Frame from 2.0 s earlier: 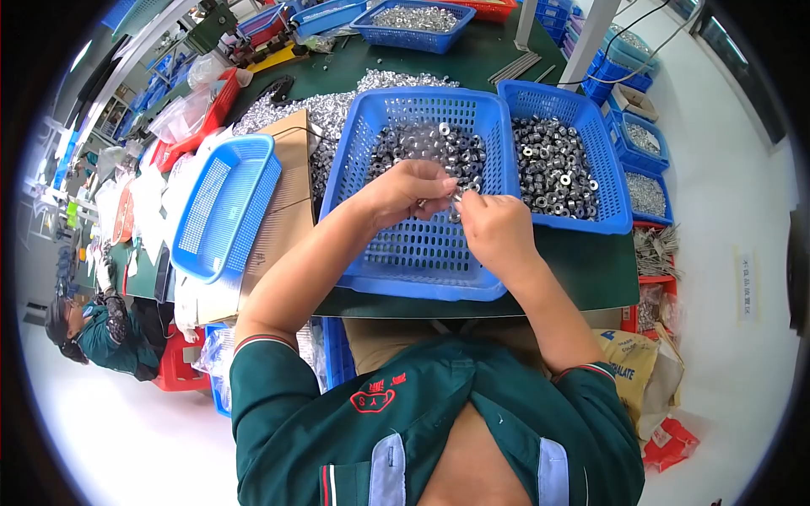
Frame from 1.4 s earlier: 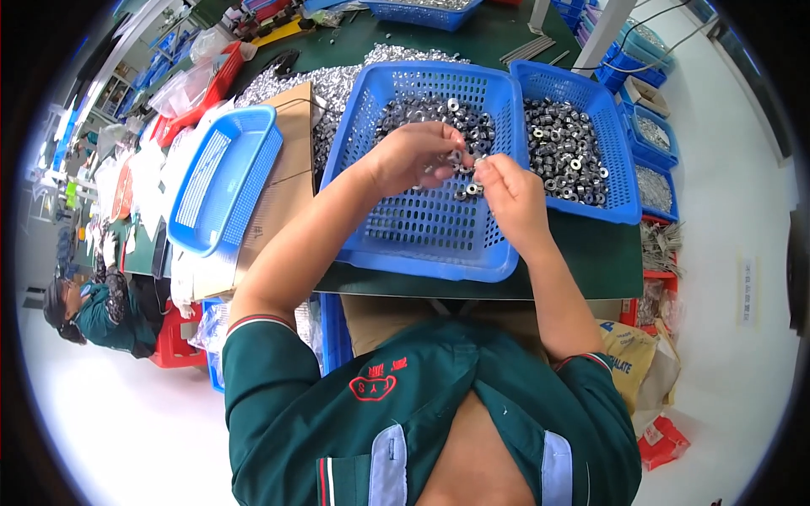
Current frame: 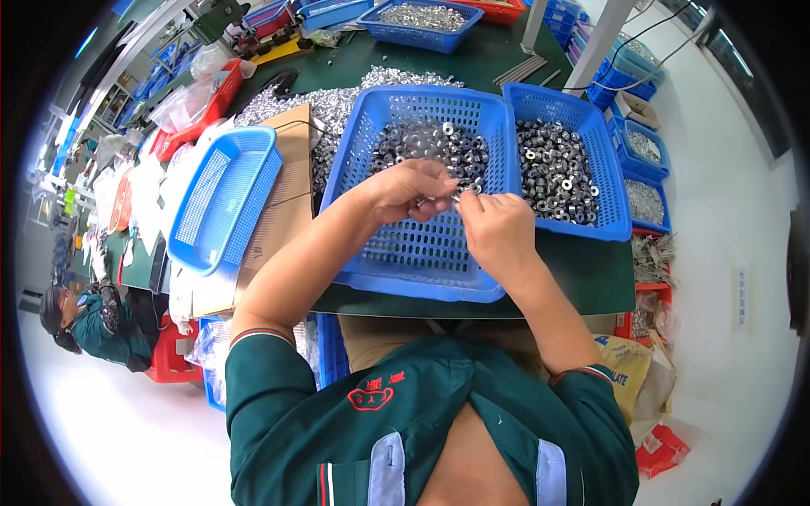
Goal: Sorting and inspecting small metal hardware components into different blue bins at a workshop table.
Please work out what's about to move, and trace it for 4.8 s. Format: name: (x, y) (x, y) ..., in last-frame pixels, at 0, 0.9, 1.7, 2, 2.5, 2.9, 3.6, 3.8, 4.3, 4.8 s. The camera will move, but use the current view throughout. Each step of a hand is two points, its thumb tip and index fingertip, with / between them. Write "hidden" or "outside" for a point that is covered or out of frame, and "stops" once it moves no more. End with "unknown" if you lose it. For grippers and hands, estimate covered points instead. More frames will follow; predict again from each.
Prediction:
small metal gauge pin: (456, 196) hidden (484, 176) (493, 175) (481, 185) (480, 181) (468, 191) (468, 192) (481, 190) (485, 183)
left hand: (455, 183)/(448, 187) (554, 148)/(557, 143) (463, 176)/(467, 169) (469, 228)/(469, 206) (473, 196)/(474, 184) (470, 177)/(480, 172) (470, 175)/(459, 189) (471, 175)/(459, 188) (468, 185)/(469, 187) (475, 203)/(466, 192)
right hand: (459, 205)/(474, 215) (443, 213)/(454, 213) (486, 182)/(483, 189) (491, 185)/(486, 195) (485, 186)/(484, 196) (482, 188)/(480, 195) (469, 201)/(481, 209) (469, 201)/(481, 210) (484, 187)/(479, 199) (487, 186)/(484, 195)

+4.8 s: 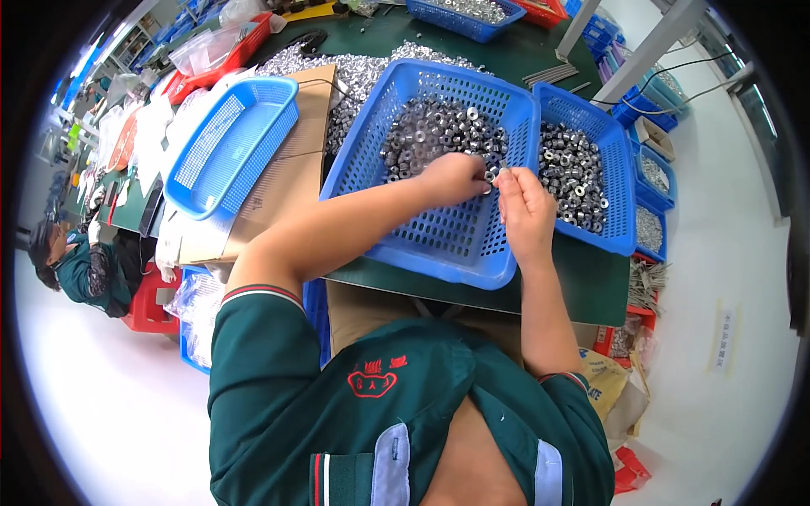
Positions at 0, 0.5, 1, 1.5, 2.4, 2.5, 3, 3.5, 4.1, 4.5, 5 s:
small metal gauge pin: (501, 172) (498, 172) (484, 176) (484, 178) (495, 175) (493, 174) (494, 173) (484, 177) (489, 173) (468, 180) (483, 176)
round metal nut: hidden hidden hidden hidden hidden hidden (478, 155) (484, 172) (491, 167) hidden hidden
left hand: (484, 191)/(477, 179) (486, 166)/(493, 156) (482, 164)/(478, 169) (485, 168)/(481, 172) (461, 186)/(455, 174) (460, 190)/(455, 177) (478, 148)/(488, 153) (485, 160)/(479, 167) (490, 162)/(486, 164) (506, 130)/(508, 133) (573, 150)/(580, 149)
right hand: (503, 175)/(497, 183) (502, 178)/(495, 184) (483, 185)/(492, 195) (481, 183)/(490, 195) (495, 178)/(491, 187) (494, 178)/(490, 186) (494, 179)/(495, 189) (484, 183)/(488, 188) (487, 178)/(491, 193) (469, 182)/(478, 195) (457, 198)/(465, 200)

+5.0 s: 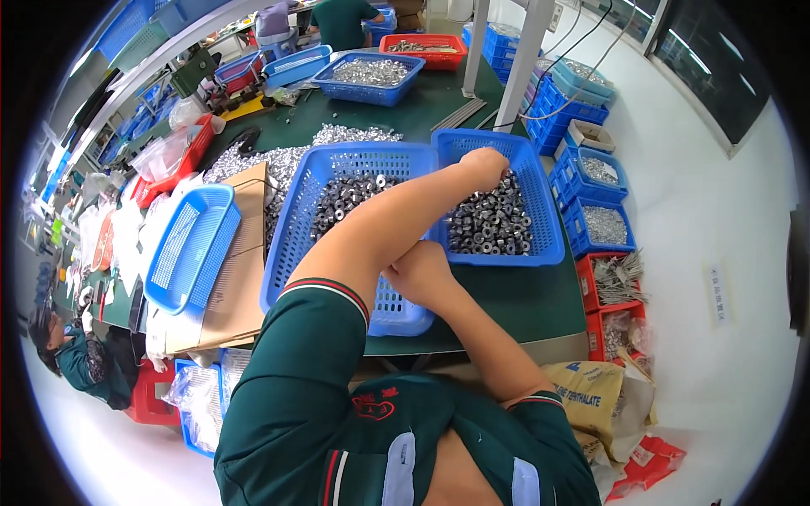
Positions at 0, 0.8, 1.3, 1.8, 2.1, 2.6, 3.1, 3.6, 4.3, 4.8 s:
small metal gauge pin: (393, 236) (413, 224) (417, 217) (412, 220) (413, 222) (410, 227) (412, 223) (405, 226) (390, 237) (402, 230)
round metal nut: hidden hidden hidden hidden hidden hidden hidden (383, 217) (387, 233) (387, 216)
left hand: (493, 181)/(501, 178) (400, 180)/(404, 172) (414, 250)/(424, 229) (392, 244)/(402, 234) (393, 232)/(410, 212) (382, 249)/(404, 243) (377, 307)/(387, 292) (376, 211)/(384, 212) (389, 224)/(382, 235) (384, 220)/(390, 216)
right hand: (380, 261)/(389, 261) (416, 222)/(412, 236) (418, 224)/(414, 237) (411, 227)/(409, 239) (412, 228)/(410, 239) (408, 234)/(409, 243) (408, 232)/(412, 241) (405, 236)/(404, 233) (394, 243)/(404, 248) (404, 232)/(407, 241)

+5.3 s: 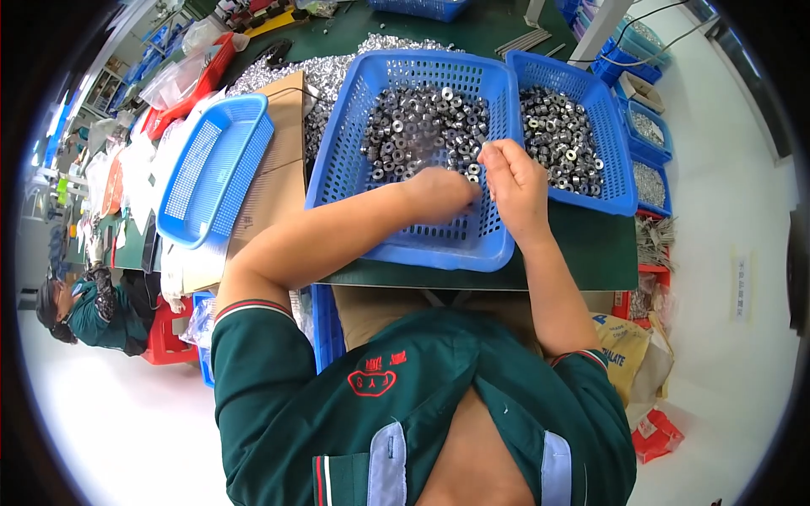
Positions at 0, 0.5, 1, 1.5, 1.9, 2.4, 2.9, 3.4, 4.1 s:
small metal gauge pin: (486, 145) (476, 149) (468, 155) (471, 143) (477, 149) (477, 151) (471, 155) (466, 157) hidden
round metal nut: (467, 180) (473, 143) (463, 151) (467, 139) hidden hidden hidden hidden hidden
left hand: (465, 211)/(465, 198) (465, 134)/(475, 132) (465, 139)/(457, 149) (461, 134)/(470, 134) (443, 190)/(445, 179) (463, 135)/(459, 135) (466, 147)/(459, 145) (462, 147)/(454, 147) (558, 130)/(564, 121)
right hand: (485, 150)/(482, 157) (476, 155)/(479, 164) (472, 161)/(484, 172) (475, 151)/(475, 167) (476, 152)/(477, 164) (477, 155)/(478, 168) (467, 163)/(480, 173) (462, 161)/(478, 173) (447, 175)/(458, 179)

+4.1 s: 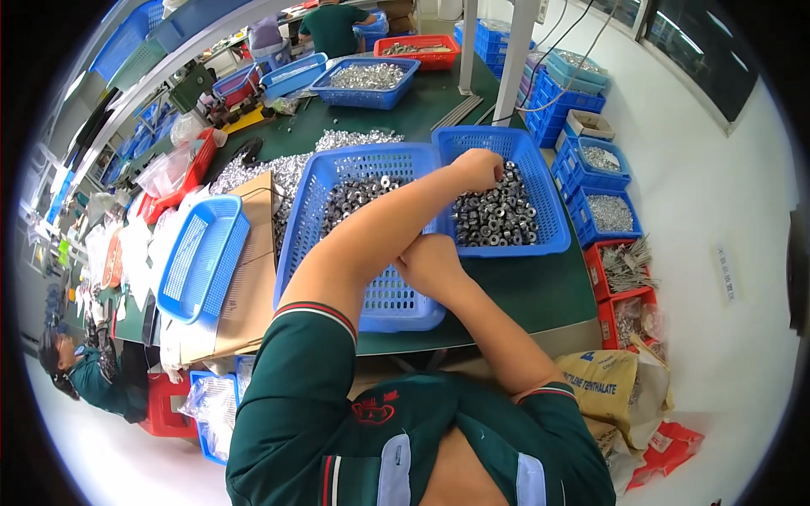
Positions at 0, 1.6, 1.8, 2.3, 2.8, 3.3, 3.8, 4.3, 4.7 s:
left hand: (492, 189)/(498, 179) (391, 225)/(392, 219) (393, 225)/(393, 231) (395, 225)/(396, 228) (397, 246)/(401, 237) (400, 251)/(403, 242) (393, 209)/(397, 215) (391, 212)/(406, 217) (397, 222)/(391, 236)
right hand: (389, 251)/(401, 253) (403, 235)/(407, 238) (399, 241)/(409, 246) (400, 237)/(411, 247) (409, 228)/(409, 239) (405, 231)/(410, 237) (402, 236)/(409, 240) (403, 235)/(408, 240) (398, 244)/(411, 249)

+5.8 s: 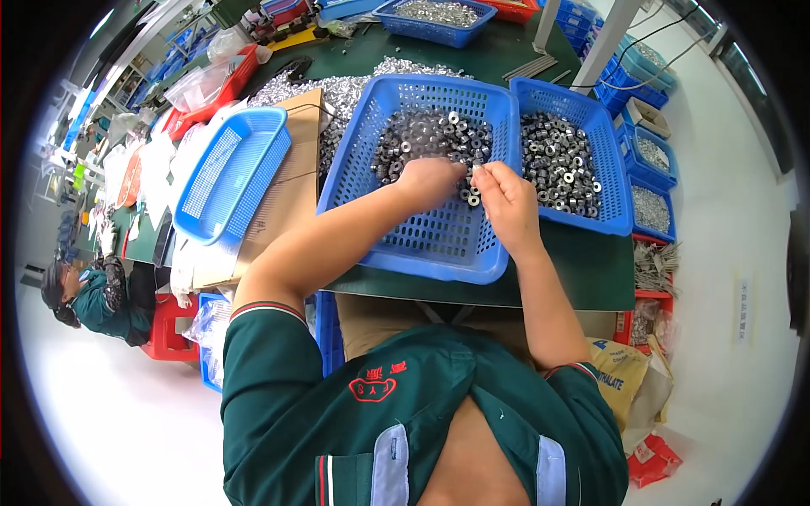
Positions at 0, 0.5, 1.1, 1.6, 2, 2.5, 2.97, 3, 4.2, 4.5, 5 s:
small metal gauge pin: (477, 168) (478, 170) (470, 170) (469, 171) (469, 174) (474, 168) (488, 165) (490, 166) (553, 258) (549, 259) (554, 252)
round metal nut: hidden (461, 154) (465, 166) (468, 166) (468, 171) (474, 163) (484, 160) (486, 160) hidden hidden hidden
left hand: (453, 187)/(454, 178) (456, 146)/(468, 150) (462, 149)/(470, 161) (466, 151)/(481, 158) (469, 157)/(476, 169) (468, 157)/(476, 163) (483, 148)/(488, 159) (488, 150)/(490, 162) (561, 136)/(572, 126) (567, 140)/(584, 135) (454, 131)/(456, 120)
right hand: (477, 172)/(477, 183) (479, 173)/(477, 185) (473, 178)/(476, 185) (472, 179)/(474, 184) (470, 180)/(479, 188) (473, 170)/(474, 191) (487, 175)/(499, 192) (491, 177)/(502, 194) (552, 265)/(555, 270) (548, 264)/(552, 270) (557, 259)/(557, 253)

